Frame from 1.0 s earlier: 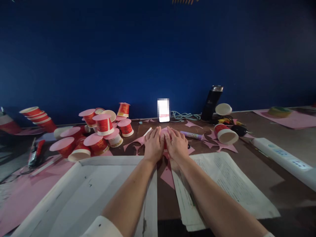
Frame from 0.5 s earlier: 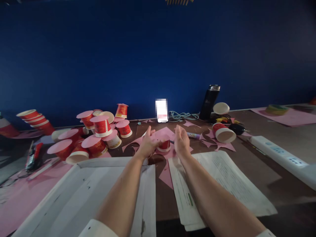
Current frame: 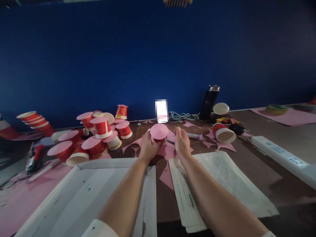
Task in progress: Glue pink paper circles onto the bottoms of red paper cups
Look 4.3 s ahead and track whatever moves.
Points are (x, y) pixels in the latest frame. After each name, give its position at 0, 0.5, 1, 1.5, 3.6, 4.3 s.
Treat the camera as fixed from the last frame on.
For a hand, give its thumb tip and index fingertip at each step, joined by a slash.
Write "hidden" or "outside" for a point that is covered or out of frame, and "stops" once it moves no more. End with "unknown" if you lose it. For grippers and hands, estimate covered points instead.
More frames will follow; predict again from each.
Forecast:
red paper cup with pink circle on its bottom: (160, 138) (156, 132) (155, 131) (153, 130) (50, 140) (50, 140)
right hand: (178, 127)/(174, 130) (175, 127)/(171, 131) (172, 129)/(169, 132) (169, 131)/(166, 135) (160, 144)/(158, 146) (160, 144)/(157, 146)

